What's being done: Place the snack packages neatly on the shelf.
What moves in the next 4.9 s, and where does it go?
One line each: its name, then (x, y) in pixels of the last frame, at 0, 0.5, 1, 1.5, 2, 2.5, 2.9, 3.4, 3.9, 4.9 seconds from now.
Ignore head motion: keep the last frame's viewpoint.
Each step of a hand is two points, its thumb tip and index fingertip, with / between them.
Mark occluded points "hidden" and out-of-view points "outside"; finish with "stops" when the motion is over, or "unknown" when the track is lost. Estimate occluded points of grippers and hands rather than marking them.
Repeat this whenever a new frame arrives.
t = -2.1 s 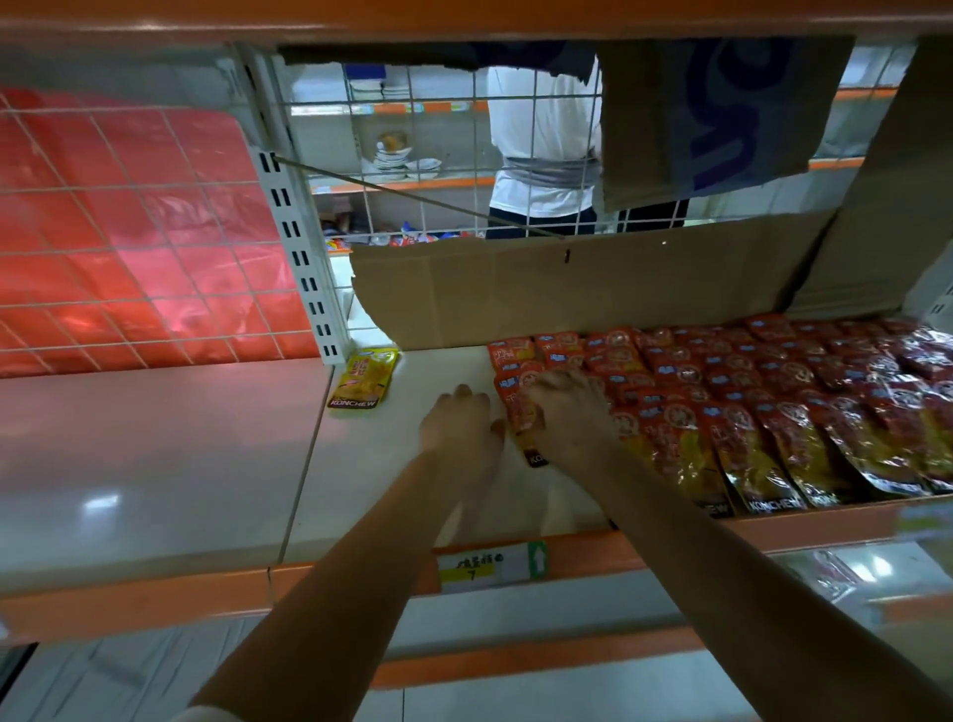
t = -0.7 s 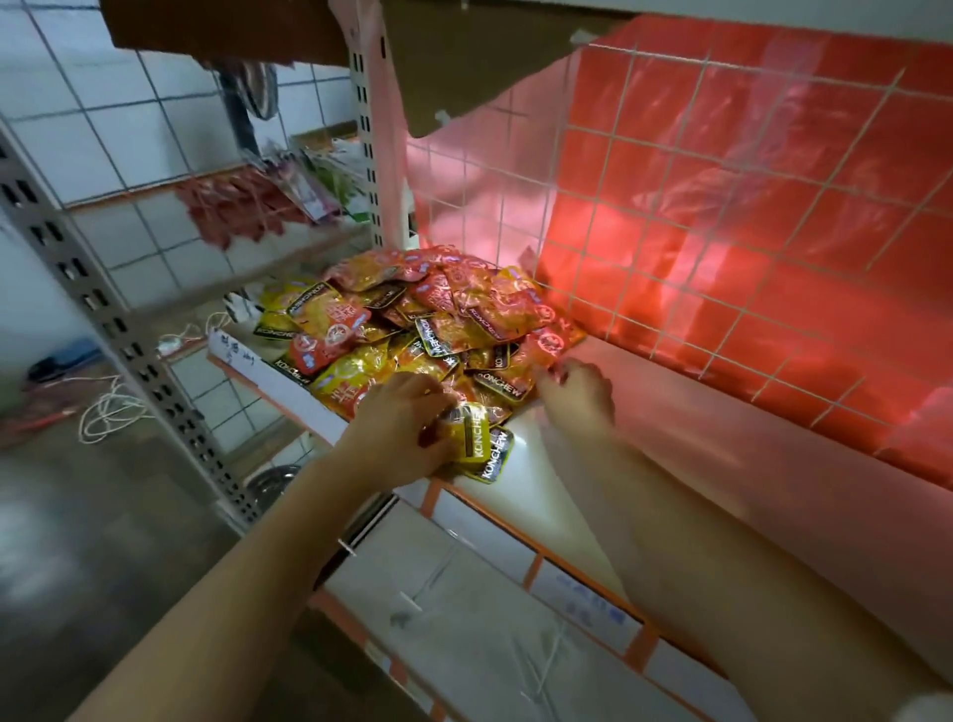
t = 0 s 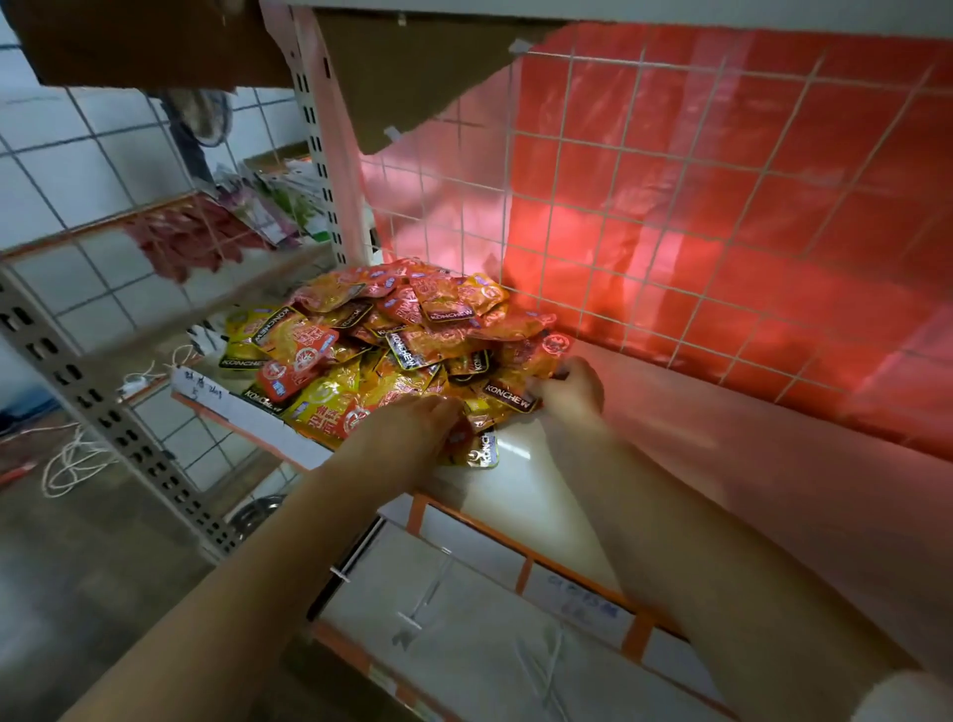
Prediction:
red Konchew snack packet: (529, 372) (624, 418) (883, 497) outside outside outside outside outside outside hidden
red Konchew snack packet: (454, 424) (558, 403) (861, 443) outside outside outside outside outside outside outside
left hand: (458, 422)/(454, 408) (526, 369)/(521, 385) (749, 454)/(765, 433) outside outside outside outside outside outside outside
right hand: (521, 382)/(538, 371) (635, 433)/(642, 420) (864, 521)/(888, 506) outside outside outside outside outside outside outside

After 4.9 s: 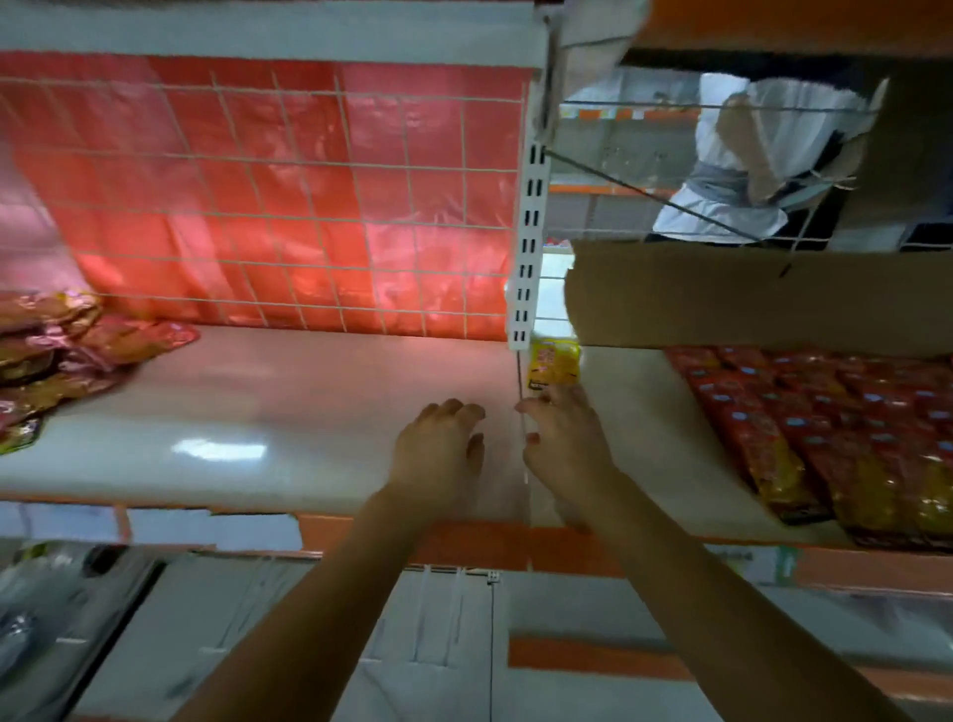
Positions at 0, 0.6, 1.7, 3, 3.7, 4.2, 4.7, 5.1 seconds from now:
red Konchew snack packet: hidden (86, 336) (164, 350) (814, 468) (797, 478) hidden hidden hidden
red Konchew snack packet: hidden hidden (85, 371) (669, 451) (707, 452) (812, 473) (819, 482) (826, 482)
left hand: (476, 427)/(482, 398) (34, 411)/(55, 398) (111, 367)/(89, 373) (661, 459)/(656, 434) (701, 470)/(692, 435) (784, 504)/(777, 456) (768, 493)/(775, 470) (763, 494)/(775, 450)
right hand: (524, 435)/(509, 396) (153, 401)/(150, 386) (211, 384)/(198, 349) (802, 468)/(812, 444) (794, 480)/(806, 454) (823, 493)/(820, 447) (842, 500)/(834, 451) (863, 513)/(835, 455)

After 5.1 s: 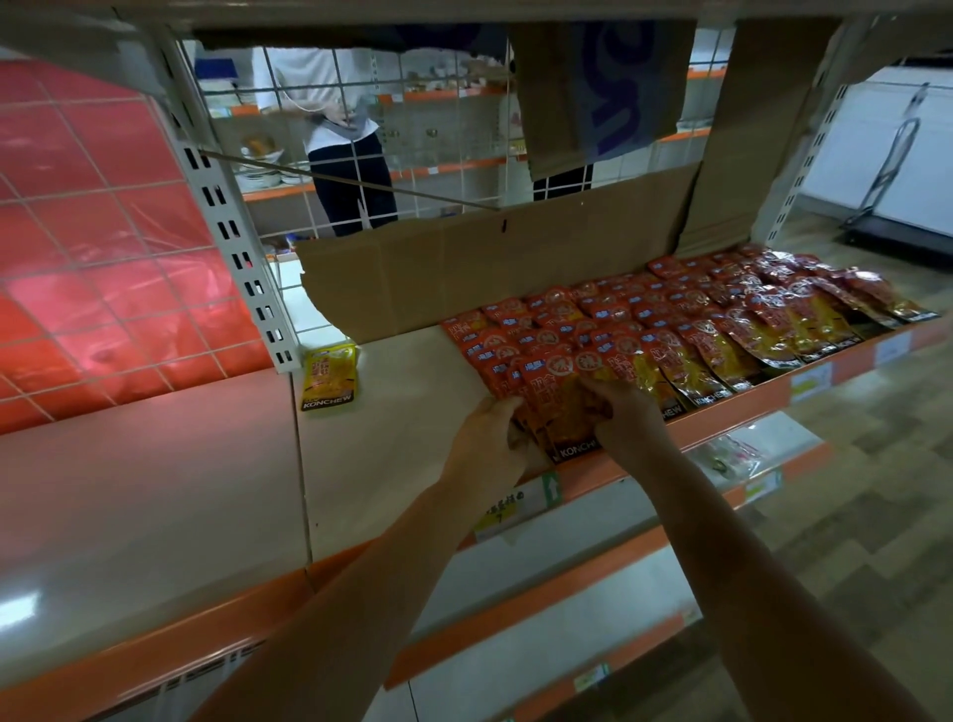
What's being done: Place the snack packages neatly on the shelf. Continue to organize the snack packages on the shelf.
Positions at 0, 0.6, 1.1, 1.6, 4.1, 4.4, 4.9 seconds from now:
red Konchew snack packet: hidden hidden hidden outside (378, 415) (437, 398) (423, 362)
red Konchew snack packet: hidden hidden hidden hidden hidden (308, 417) (336, 416)
left hand: (523, 433)/(526, 390) (420, 439)/(420, 387) outside/(3, 480) outside unknown
right hand: (599, 417)/(572, 376) (465, 425)/(443, 398) (100, 504)/(75, 482) outside (390, 415)/(389, 395) (453, 397)/(460, 360) (404, 374)/(427, 367)

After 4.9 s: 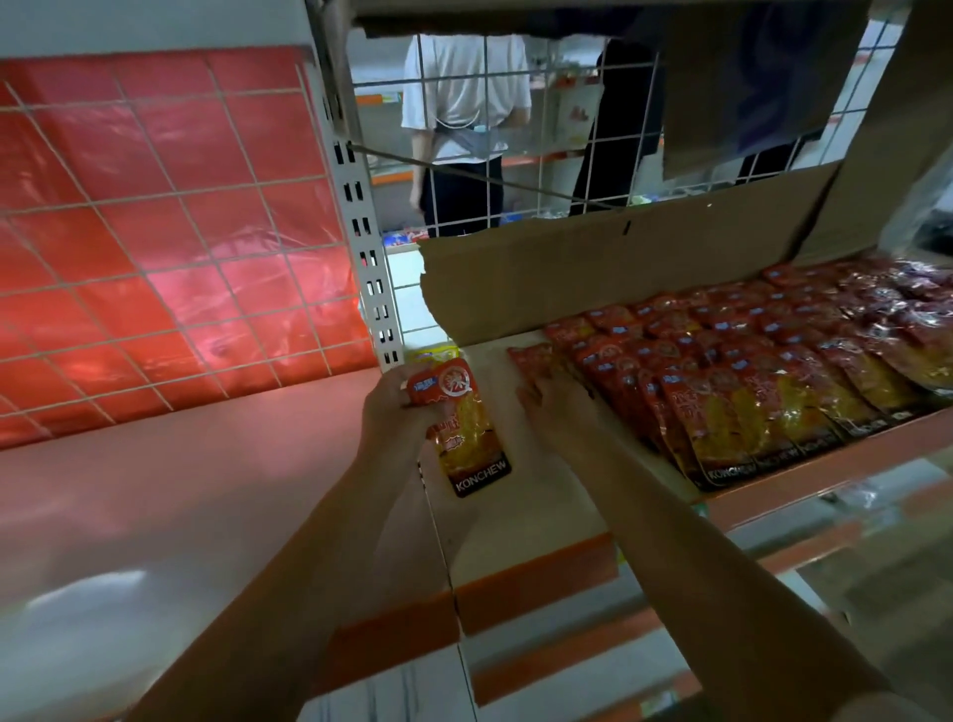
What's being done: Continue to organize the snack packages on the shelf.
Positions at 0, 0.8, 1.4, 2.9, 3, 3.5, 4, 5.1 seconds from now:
red Konchew snack packet: (539, 371) (538, 338) (538, 338) hidden hidden hidden hidden hidden
red Konchew snack packet: (460, 426) (540, 391) (562, 380) hidden hidden hidden hidden hidden
red Konchew snack packet: hidden hidden hidden outside outside outside outside (592, 416)
red Konchew snack packet: hidden hidden hidden outside outside outside outside (473, 449)
left hand: (453, 412)/(435, 364) (506, 389)/(515, 347) (545, 367)/(533, 355) outside outside outside outside (468, 453)/(472, 435)
right hand: (520, 383)/(537, 375) (578, 385)/(559, 367) (604, 394)/(587, 377) outside outside outside outside (598, 403)/(597, 375)

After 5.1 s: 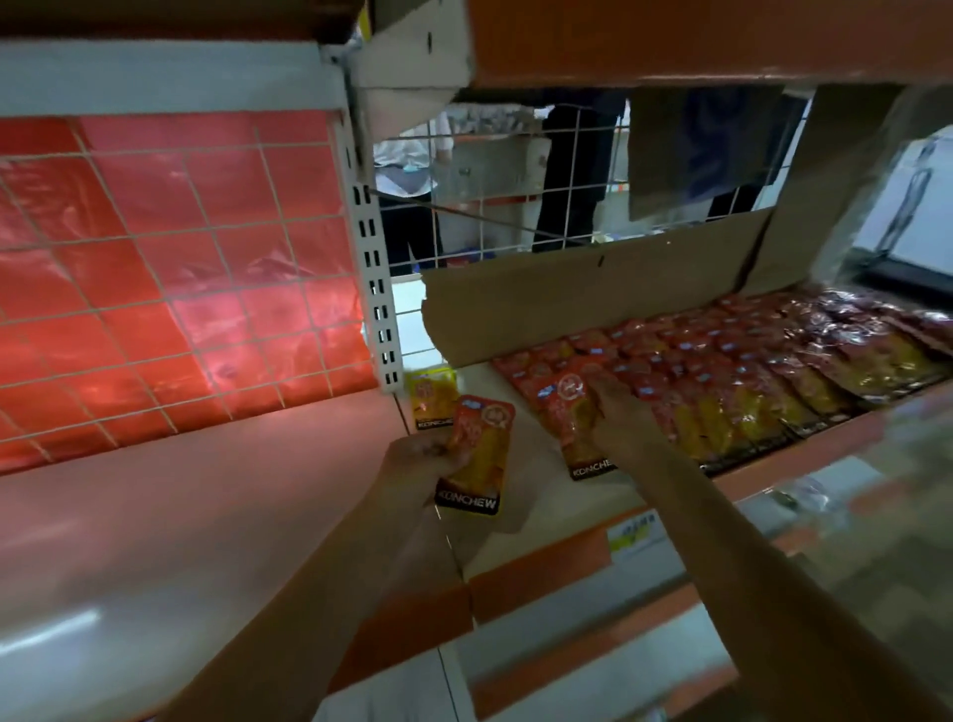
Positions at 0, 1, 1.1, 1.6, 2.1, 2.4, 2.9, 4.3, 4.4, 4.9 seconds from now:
red Konchew snack packet: (476, 454) (544, 429) (576, 425) (550, 430) stops
red Konchew snack packet: hidden hidden hidden hidden hidden hidden outside outside outside (249, 554)
yellow snack packet: hidden hidden hidden hidden hidden outside outside (3, 521) (59, 516) (333, 461)
left hand: (471, 458)/(475, 442) (504, 450)/(511, 431) (500, 440)/(502, 423) (445, 439)/(451, 424) (41, 534)/(59, 512) outside outside outside outside (268, 542)/(285, 524)
right hand: (584, 411)/(582, 387) (545, 420)/(550, 373) (586, 417)/(572, 379) (549, 438)/(537, 419) (225, 525)/(202, 503) outside outside (23, 547)/(40, 512) (89, 538)/(90, 511) (340, 490)/(341, 466)

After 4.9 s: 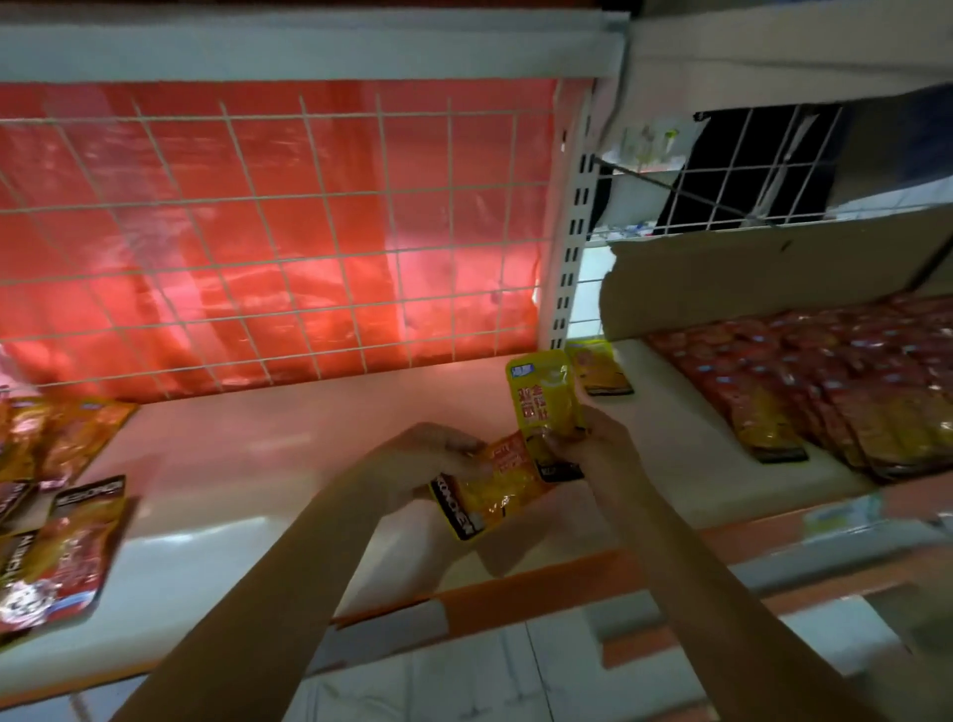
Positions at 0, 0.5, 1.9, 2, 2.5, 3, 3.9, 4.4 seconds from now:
yellow snack packet: (600, 368) (600, 368) (504, 372) stops
red Konchew snack packet: (491, 484) (551, 439) (449, 434) (439, 433) (449, 419) (670, 417) (786, 434) hidden
yellow snack packet: (546, 414) (613, 386) (508, 399) (501, 399) (504, 409) (511, 404) stops
left hand: (489, 476)/(498, 464) (535, 440)/(531, 427) (443, 436)/(436, 422) (432, 437)/(423, 424) (443, 423)/(434, 407) (639, 438)/(642, 418) (586, 416)/(589, 393) (162, 484)/(181, 455)
right hand: (543, 441)/(542, 419) (611, 393)/(630, 376) (500, 408)/(514, 382) (485, 399)/(506, 372) (489, 379)/(502, 354) (673, 414)/(670, 380) (645, 428)/(620, 398) (254, 487)/(240, 469)

